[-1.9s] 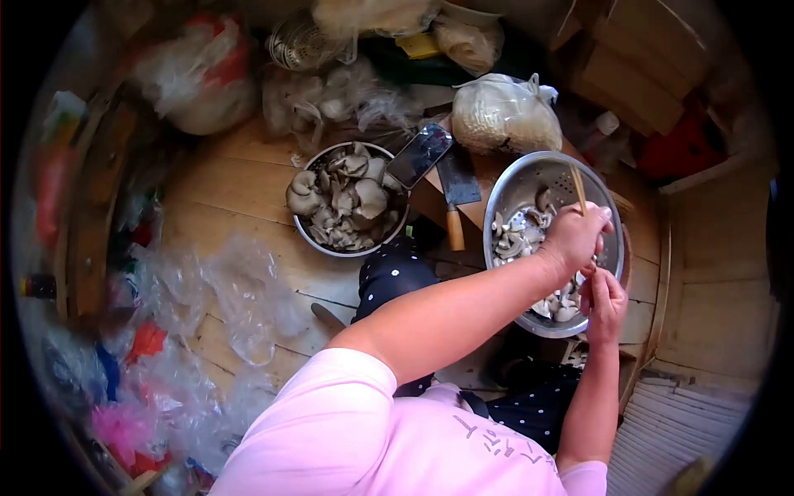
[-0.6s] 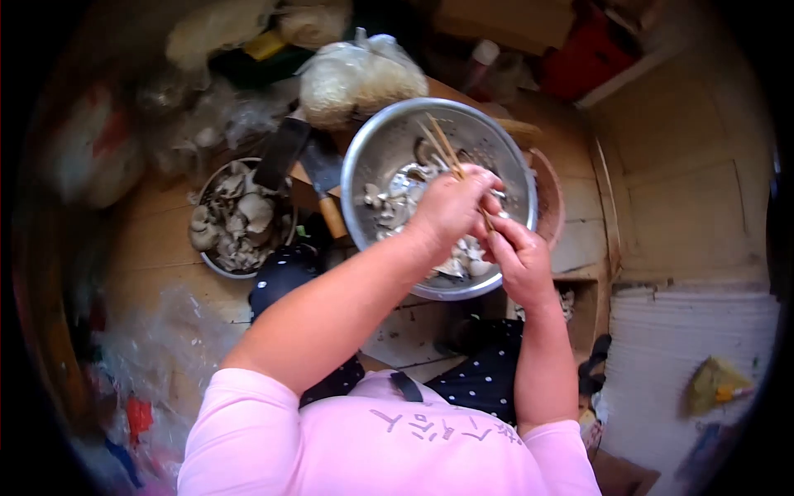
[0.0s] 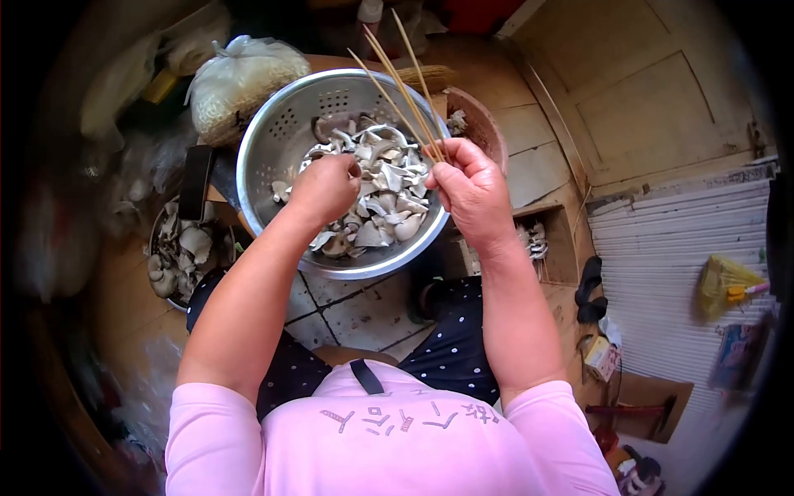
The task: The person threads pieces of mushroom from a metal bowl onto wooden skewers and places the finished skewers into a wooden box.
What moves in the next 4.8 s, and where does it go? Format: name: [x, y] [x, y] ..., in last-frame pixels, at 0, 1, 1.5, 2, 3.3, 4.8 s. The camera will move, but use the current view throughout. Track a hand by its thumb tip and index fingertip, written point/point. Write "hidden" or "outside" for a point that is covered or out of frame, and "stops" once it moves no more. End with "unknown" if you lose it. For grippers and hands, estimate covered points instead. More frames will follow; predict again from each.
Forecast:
bunch of wooden skewers: [407, 97] [407, 126] [387, 137] [388, 140] [408, 129] [383, 135]
single wooden skewer: hidden [394, 132] [369, 149] [372, 152] [387, 141] [365, 150]
oyster mushroom piece: hidden [337, 147] [318, 112] [315, 106] [407, 174] [408, 182]
left hand: [354, 179]/[354, 177] [343, 160]/[345, 151] [305, 111]/[311, 98] [309, 110]/[303, 99] [388, 205]/[378, 194] [301, 107]/[304, 105]
right hand: [437, 165]/[427, 152] [442, 185]/[432, 173] [431, 199]/[425, 190] [434, 200]/[428, 190] [436, 186]/[431, 179] [424, 194]/[420, 188]

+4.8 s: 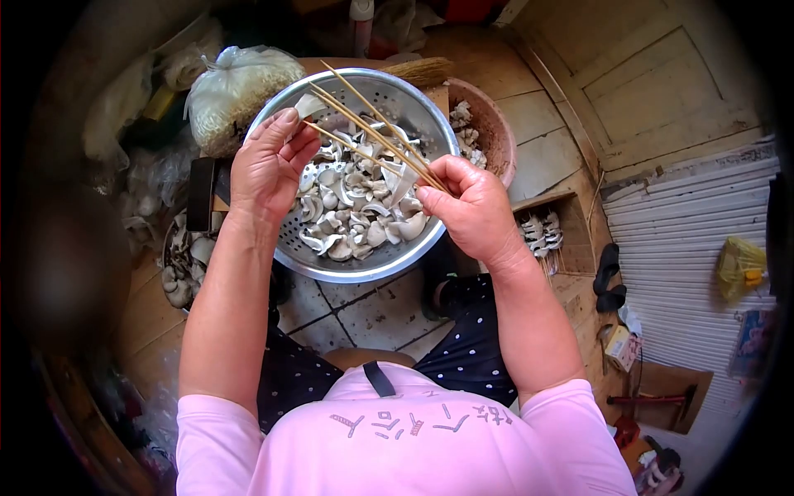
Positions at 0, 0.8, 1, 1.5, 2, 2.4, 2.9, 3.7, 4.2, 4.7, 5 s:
oyster mushroom piece: [308, 107] [382, 151] [379, 158] [376, 173] [371, 175] [380, 175] [381, 163] [383, 166] stops
oyster mushroom piece: hidden hidden hidden [320, 162] [287, 125] [302, 133] [364, 150] [364, 153] stops
oyster mushroom piece: hidden hidden hidden hidden hidden hidden hidden hidden [336, 151] [303, 121] [294, 122]
left hand: [290, 114]/[293, 111] [337, 147]/[334, 145] [321, 208]/[323, 203] [314, 148]/[323, 153] [275, 118]/[284, 117] [297, 125]/[295, 122] [342, 143]/[340, 143] [337, 193]/[320, 200] [340, 155]/[330, 147] [295, 122]/[300, 120] [286, 120]/[291, 119]

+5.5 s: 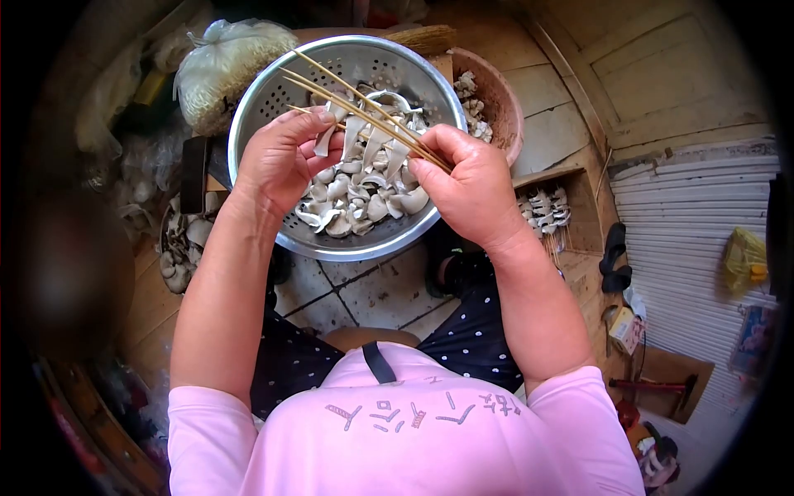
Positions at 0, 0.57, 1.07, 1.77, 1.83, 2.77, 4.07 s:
bunch of wooden skewers: [362, 112] [369, 112] [371, 110] [368, 109] [367, 109] [369, 93] [396, 85]
single wooden skewer: [354, 131] [358, 130] [360, 127] [358, 126] [358, 127] [363, 114] [404, 112]
oyster mushroom piece: [397, 157] [400, 154] [401, 155] [398, 153] [398, 154] [401, 141] hidden
oyster mushroom piece: [375, 145] [379, 141] [379, 142] [377, 140] [377, 141] [380, 127] hidden
oyster mushroom piece: [352, 134] [356, 131] [357, 130] [355, 128] [354, 128] [359, 115] hidden
oyster mushroom piece: [329, 129] [334, 122] [336, 118] [333, 116] [333, 116] [338, 106] hidden
oyster mushroom piece: hidden hidden [307, 102] [302, 90] [304, 91] [324, 92] hidden
left hand: [325, 112]/[327, 112] [301, 174]/[300, 167] [290, 99]/[292, 96] [284, 95]/[283, 95] [289, 98]/[284, 99] [308, 98]/[300, 99] [365, 178]/[364, 165]
right hand: [419, 161]/[418, 155] [421, 160]/[421, 153] [424, 160]/[422, 153] [418, 160]/[421, 154] [418, 161]/[422, 154] [424, 148]/[425, 141] [446, 126]/[438, 119]

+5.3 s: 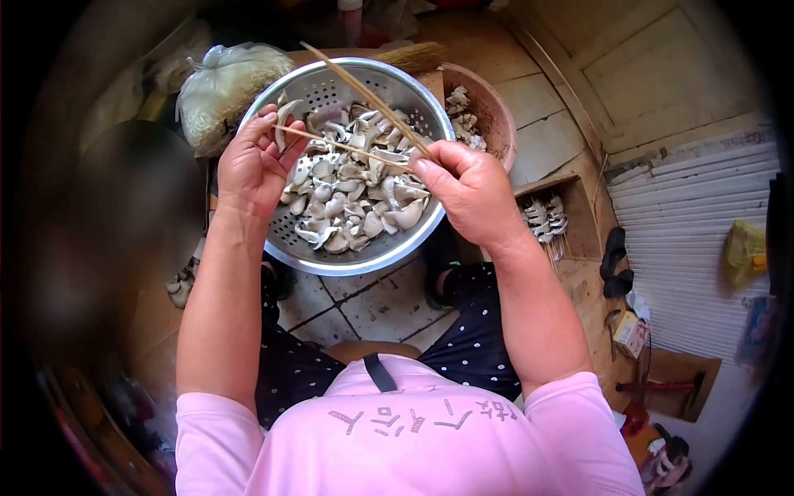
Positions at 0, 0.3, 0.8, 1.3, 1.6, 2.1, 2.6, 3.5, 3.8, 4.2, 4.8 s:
bunch of wooden skewers: [368, 97] [377, 94] [383, 88] [354, 96] [391, 75] [367, 94] [376, 82] [375, 87] [372, 88] [349, 102] [385, 91]
single wooden skewer: [344, 146] [349, 140] [357, 145] [332, 146] [356, 120] [344, 137] [347, 134] [348, 138] [355, 143] [340, 143] [352, 128]
oyster mushroom piece: [284, 119] [283, 117] [299, 117] [382, 149] [402, 134] [389, 145] [394, 149] [393, 151] [395, 152] [379, 154] [393, 146]
oyster mushroom piece: hidden hidden hidden hidden hidden hidden [290, 115] [287, 104] [309, 114] [364, 139] [371, 134]
left hand: [269, 116]/[276, 108] [272, 116]/[270, 108] [287, 118]/[285, 110] [371, 155]/[366, 147] [336, 173]/[332, 171] [332, 200]/[330, 196] [273, 112]/[290, 115] [269, 109]/[284, 110] [297, 117]/[311, 125] [349, 141]/[362, 149] [326, 222]/[325, 219]
right hand: [419, 166]/[415, 170] [423, 160]/[417, 162] [423, 164]/[419, 161] [401, 164]/[398, 159] [420, 146]/[418, 146] [412, 156]/[409, 154] [417, 160]/[409, 161] [416, 161]/[412, 159] [415, 165]/[412, 161] [401, 163]/[399, 159] [415, 154]/[414, 153]

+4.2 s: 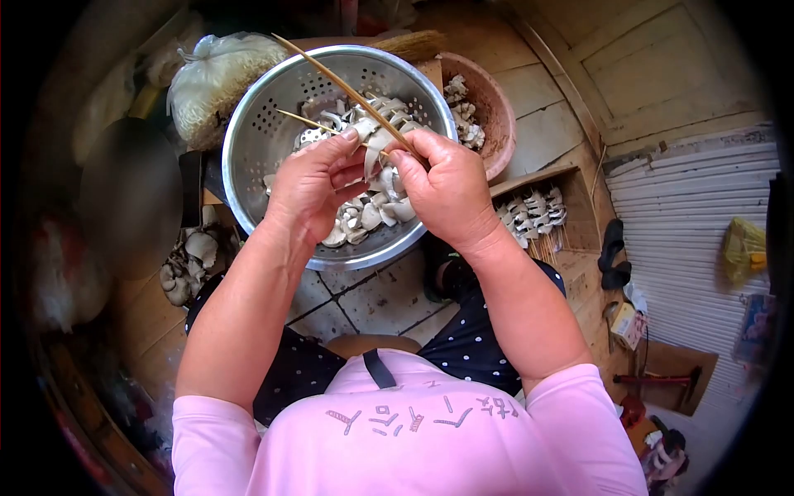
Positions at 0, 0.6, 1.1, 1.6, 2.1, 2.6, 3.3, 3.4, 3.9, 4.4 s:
bunch of wooden skewers: [347, 91] [386, 79] [366, 83] [351, 89] [350, 88] [353, 82] [344, 90] [343, 98] [341, 85] [343, 99]
single wooden skewer: [337, 133] [350, 117] [344, 128] [335, 136] [333, 134] [333, 131] [334, 137] [337, 139] [335, 126] [333, 134]
oyster mushroom piece: [378, 144] [394, 135] [387, 144] [378, 149] [378, 148] [378, 147] [377, 151] [376, 150] [377, 141] [375, 147]
oyster mushroom piece: hidden hidden hidden [310, 188] [294, 109] [302, 106] [276, 102] [289, 105] [339, 114] [335, 123]
left hand: [347, 131]/[360, 139] [323, 215]/[321, 212] [312, 211]/[312, 209] [303, 180]/[310, 181] [280, 124]/[284, 125] [285, 119]/[293, 121] [265, 114]/[276, 117] [280, 119]/[291, 124] [302, 124]/[308, 130] [301, 216]/[297, 211]
right hand: [402, 154]/[399, 149] [417, 145]/[416, 143] [411, 151]/[408, 149] [400, 159]/[401, 156] [402, 157]/[401, 154] [402, 155]/[402, 152] [403, 158]/[401, 154] [401, 160]/[399, 155] [400, 154]/[401, 149] [398, 158]/[400, 156]

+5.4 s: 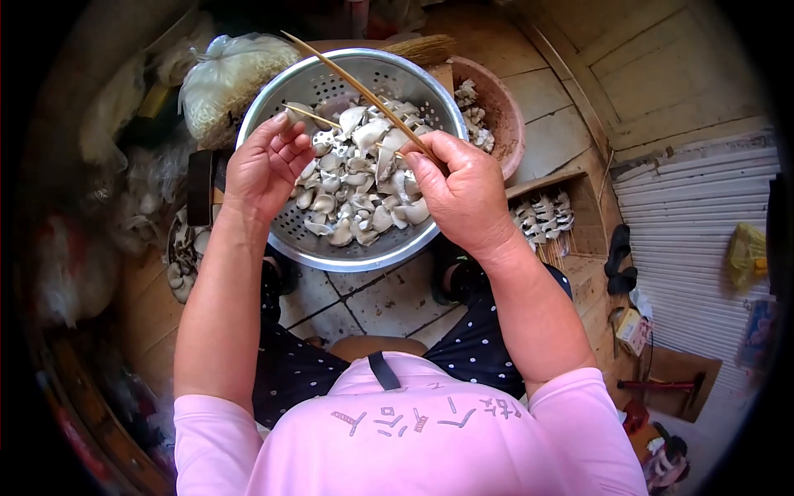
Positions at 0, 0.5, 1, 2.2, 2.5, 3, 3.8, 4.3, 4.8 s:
bunch of wooden skewers: [360, 88] [356, 97] [351, 101] [407, 87] [439, 87] [516, 94] [463, 90] [461, 82] [419, 64]
single wooden skewer: [345, 129] [339, 134] [336, 136] [389, 131] [407, 135] [443, 85] [386, 91] [395, 73] [362, 113]
oyster mushroom piece: [391, 146] [386, 152] [379, 156] [425, 158] [438, 163] [452, 129] [399, 132] [407, 106] [394, 147]
oyster mushroom piece: [370, 134] [365, 140] [359, 141] [410, 137] [425, 141] [450, 102] [395, 100] [400, 82] [380, 122]
oyster mushroom piece: [351, 120] [346, 126] [342, 127] [393, 119] [411, 121] [445, 75] [380, 79] [389, 61] [363, 103]
oyster mushroom piece: [295, 114] [278, 110] [315, 122] [364, 122] [379, 122] [419, 55] [352, 65] [366, 47] [326, 99]
left hand: [277, 117]/[289, 118] [257, 114]/[275, 114] [299, 124]/[312, 127] unknown
right hand: [417, 157]/[411, 152] [408, 165]/[409, 160] [402, 167]/[401, 163] [447, 166]/[449, 158] [462, 173]/[459, 161] [487, 155]/[464, 149] [449, 157]/[424, 140] [449, 128]/[429, 121] [427, 159]/[413, 152]

